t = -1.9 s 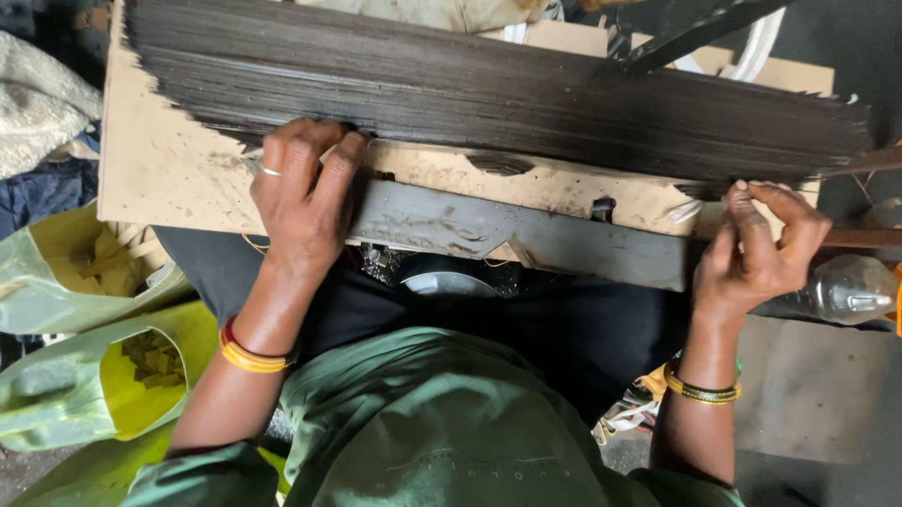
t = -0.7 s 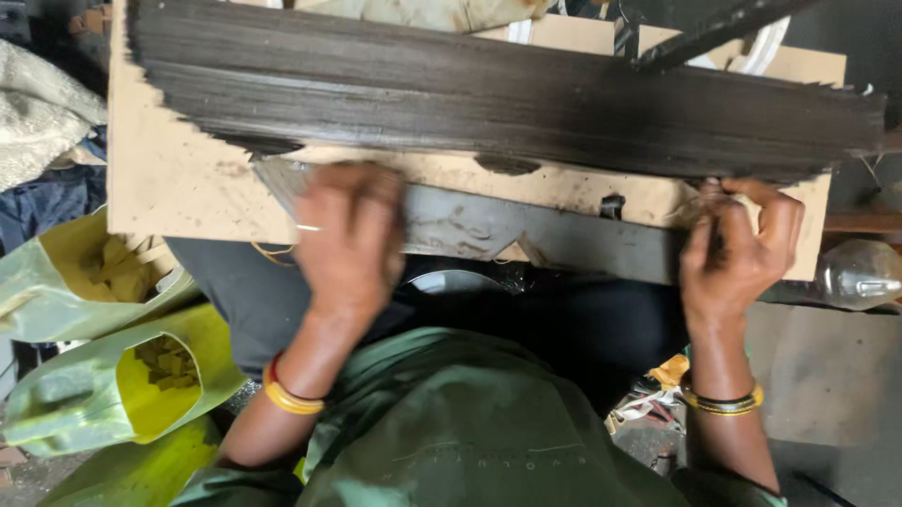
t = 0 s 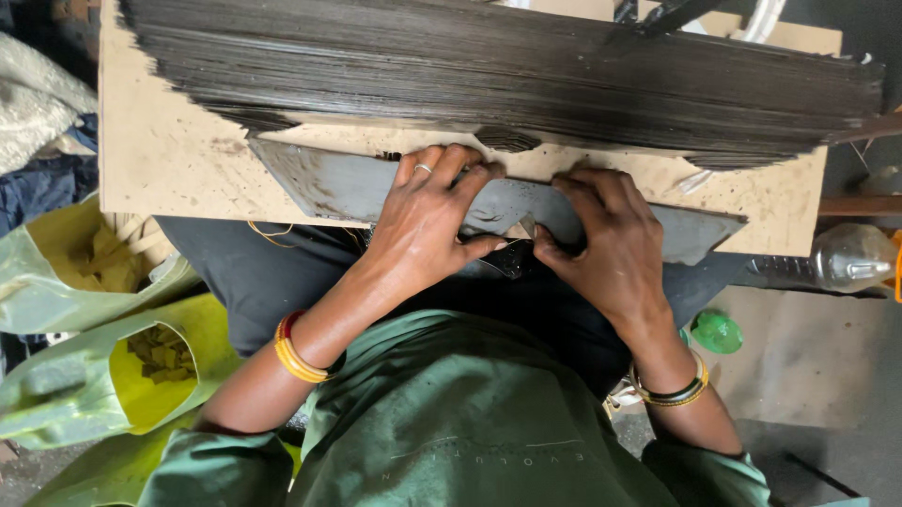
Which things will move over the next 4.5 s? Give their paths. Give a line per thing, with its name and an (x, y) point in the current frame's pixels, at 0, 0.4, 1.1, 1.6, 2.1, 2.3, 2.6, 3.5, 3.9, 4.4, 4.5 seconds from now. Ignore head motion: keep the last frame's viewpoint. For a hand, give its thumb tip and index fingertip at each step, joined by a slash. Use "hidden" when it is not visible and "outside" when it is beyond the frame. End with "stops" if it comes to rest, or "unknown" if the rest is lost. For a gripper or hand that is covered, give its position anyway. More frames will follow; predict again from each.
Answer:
gray notched metal strip: (514, 203) (507, 204) (515, 211) (492, 197) (460, 152) (454, 134) (461, 143) (467, 160) (453, 149) (457, 142) (457, 141)
left hand: (497, 247)/(496, 169) (496, 247)/(489, 165) (498, 239)/(491, 184) (377, 215)/(380, 203) (208, 136)/(187, 108) (184, 124)/(172, 98) (177, 107)/(151, 87) (231, 119)/(222, 121) (229, 120)/(221, 124) (231, 123)/(221, 123) (226, 114)/(210, 111)
right hand: (538, 230)/(558, 181) (531, 239)/(547, 183) (538, 236)/(569, 192) (569, 222)/(577, 206) (558, 200)/(571, 192) (552, 186)/(565, 181) (565, 185)/(566, 170) (575, 221)/(580, 218) (563, 207)/(563, 199) (549, 186)/(552, 181) (552, 179)/(553, 170)

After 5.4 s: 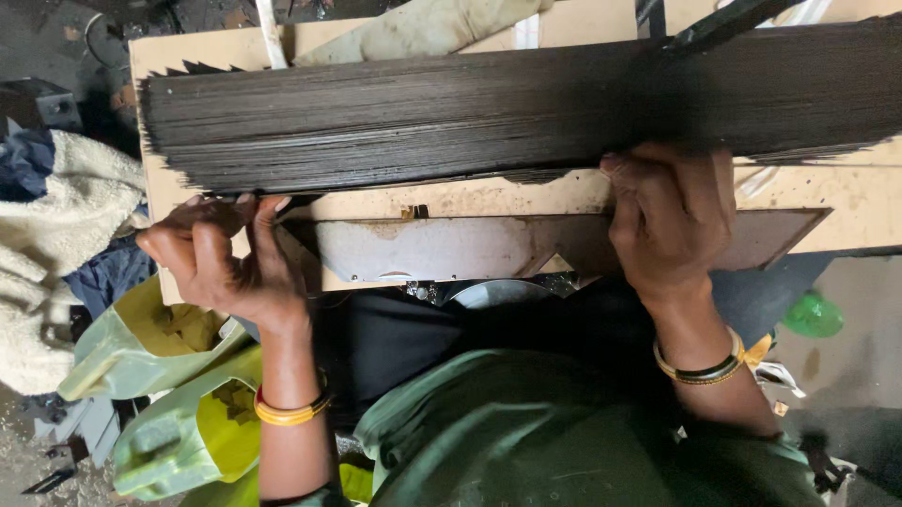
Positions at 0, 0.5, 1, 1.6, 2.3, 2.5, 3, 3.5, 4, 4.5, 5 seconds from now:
dark knife-like metal tool: (733, 20) (733, 20) outside (715, 255) (742, 212) (693, 257) (696, 150) (700, 3) (698, 25) stops
gray notched metal strip: (493, 173) (530, 159) (555, 162) (547, 187) (541, 188) (541, 187) hidden hidden hidden hidden hidden
left hand: (284, 198)/(249, 219) (388, 195)/(361, 168) (499, 174)/(501, 168) (490, 203)/(495, 197) (495, 201)/(505, 190) (497, 206)/(506, 191) (514, 185)/(515, 175) (351, 200)/(342, 177) (337, 190)/(317, 182) (338, 191)/(315, 210) (349, 195)/(329, 213)
right hand: (626, 169)/(618, 168) (611, 159)/(617, 149) (745, 7)/outside (792, 279)/(708, 239) (803, 234)/(707, 208) (741, 287)/(687, 250) outside (728, 4)/outside (693, 155)/(697, 161) (705, 182)/(707, 184) (748, 205)/(725, 191)

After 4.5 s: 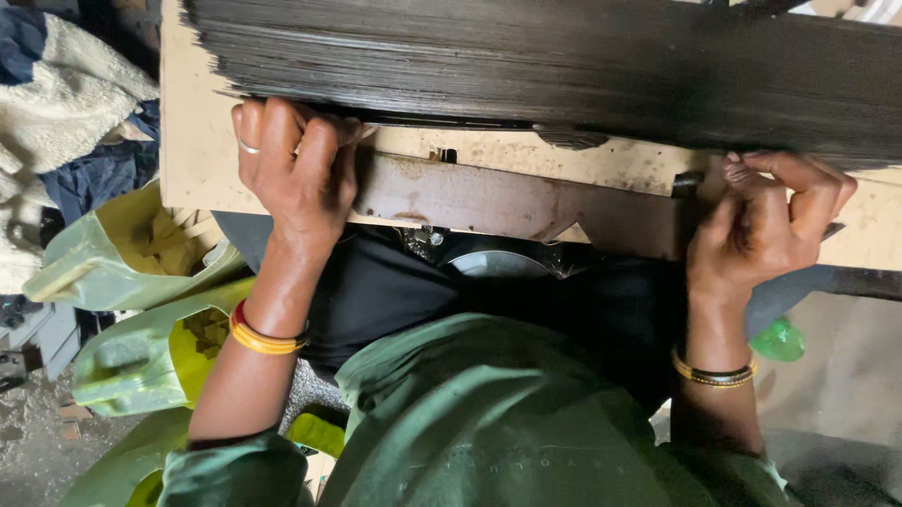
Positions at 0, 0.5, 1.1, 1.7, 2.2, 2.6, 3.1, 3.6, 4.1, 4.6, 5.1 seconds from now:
brownish notched metal strip: (571, 204) (571, 204) (573, 203) (572, 198) (576, 211) (598, 203) (594, 169) (571, 172) (599, 154) (610, 158) (601, 172)
left hand: (363, 123)/(338, 137) (373, 130)/(351, 143) (546, 235)/(539, 166) (544, 244)/(549, 166) (495, 223)/(529, 191) (514, 219)/(537, 186) (505, 180)/(535, 147) (496, 183)/(526, 148) (539, 170)/(567, 136) (561, 168)/(593, 134) (536, 187)/(577, 144)
right hand: (728, 180)/(730, 183) (760, 212)/(742, 195) (596, 244)/(627, 186) (588, 238)/(615, 177) (674, 240)/(688, 208) (897, 238)/(889, 216) (881, 215)/(883, 208) (871, 212)/(886, 201) outside outside (890, 132)/outside

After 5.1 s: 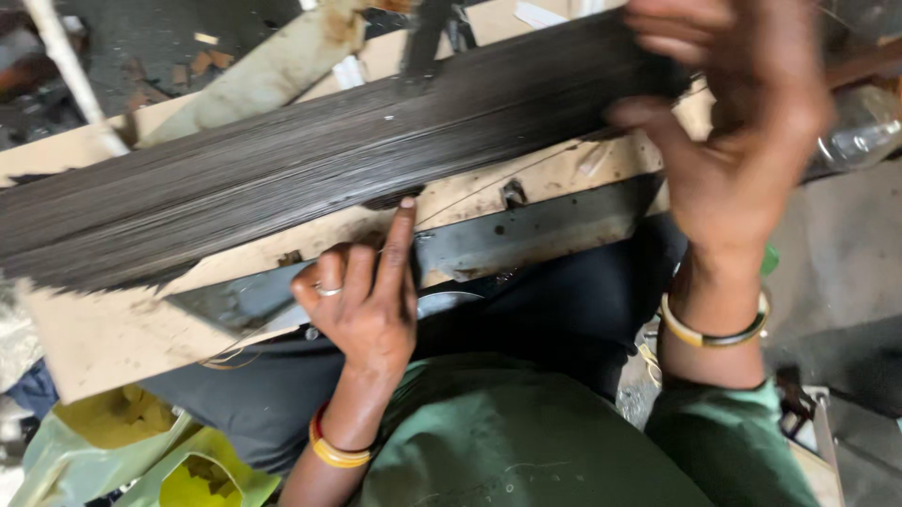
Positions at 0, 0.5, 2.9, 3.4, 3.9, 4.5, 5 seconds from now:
dark knife-like metal tool: (427, 35) (427, 35) (427, 35) (427, 35) (427, 35) (569, 26) (504, 219)
brownish notched metal strip: (437, 213) (432, 210) (419, 200) (415, 187) (415, 194) (390, 189) (396, 193)
left hand: (393, 245)/(399, 201) (388, 250)/(385, 206) (413, 209)/(435, 155) (377, 216)/(372, 192) (387, 229)/(378, 210) (369, 199)/(360, 182) (369, 208)/(365, 176)
right hand: (610, 104)/(679, 21) (784, 110)/(789, 95) unknown

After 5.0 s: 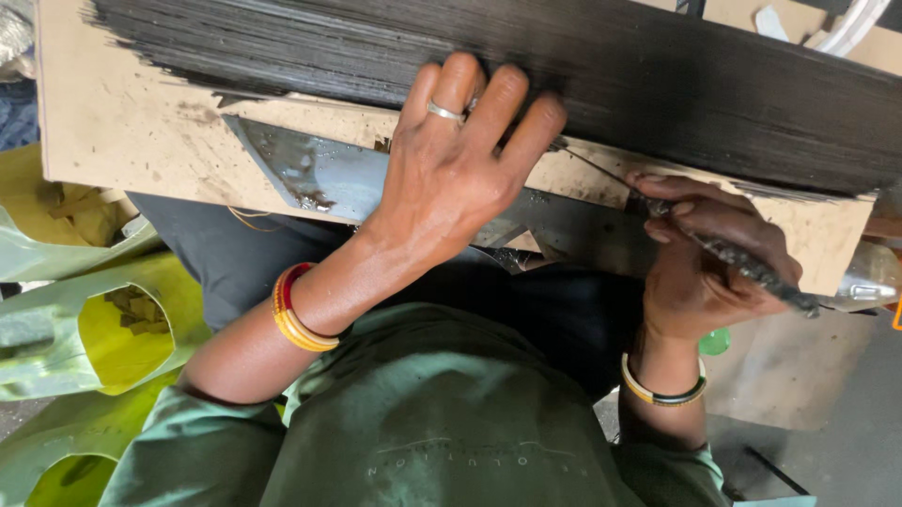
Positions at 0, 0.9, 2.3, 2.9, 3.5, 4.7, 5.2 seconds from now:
dark knife-like metal tool: (698, 237) hidden (836, 160) (758, 23) stops
brownish notched metal strip: (561, 141) (541, 130) hidden hidden hidden hidden hidden
left hand: (517, 140)/(544, 104) (502, 144)/(512, 124) (305, 172)/(305, 155) (302, 120)/(308, 95) (492, 241)/(484, 156) (486, 244)/(492, 165) (482, 266)/(502, 175)
right hand: (673, 191)/(692, 208) outside (638, 243)/(643, 185) (673, 173)/(673, 144) (525, 247)/(563, 187) (546, 231)/(572, 182) (548, 241)/(586, 194)

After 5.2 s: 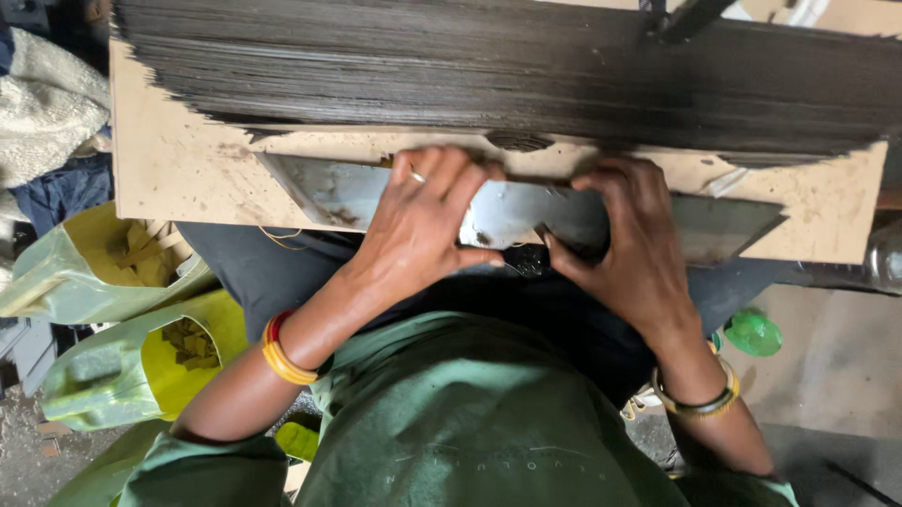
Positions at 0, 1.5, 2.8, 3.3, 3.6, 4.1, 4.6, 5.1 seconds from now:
dark knife-like metal tool: (693, 17) hidden hidden (696, 199) (662, 232) (650, 231) outside outside
blue-gray stained notched metal strip: (533, 206) (487, 135) (523, 132) (524, 136) (517, 140) (517, 136) hidden hidden
left hand: (492, 266)/(499, 177) (169, 132)/(148, 123) (481, 141)/(469, 140) (480, 146)/(467, 146) (481, 146)/(472, 147) (485, 142)/(476, 143) (404, 138)/(409, 111) (275, 119)/(262, 116)
right hand: (553, 237)/(582, 187) (591, 162)/(607, 157) (829, 125)/(800, 135) (660, 178)/(672, 174) (624, 183)/(623, 194) (644, 195)/(644, 206) outside (663, 155)/(671, 159)

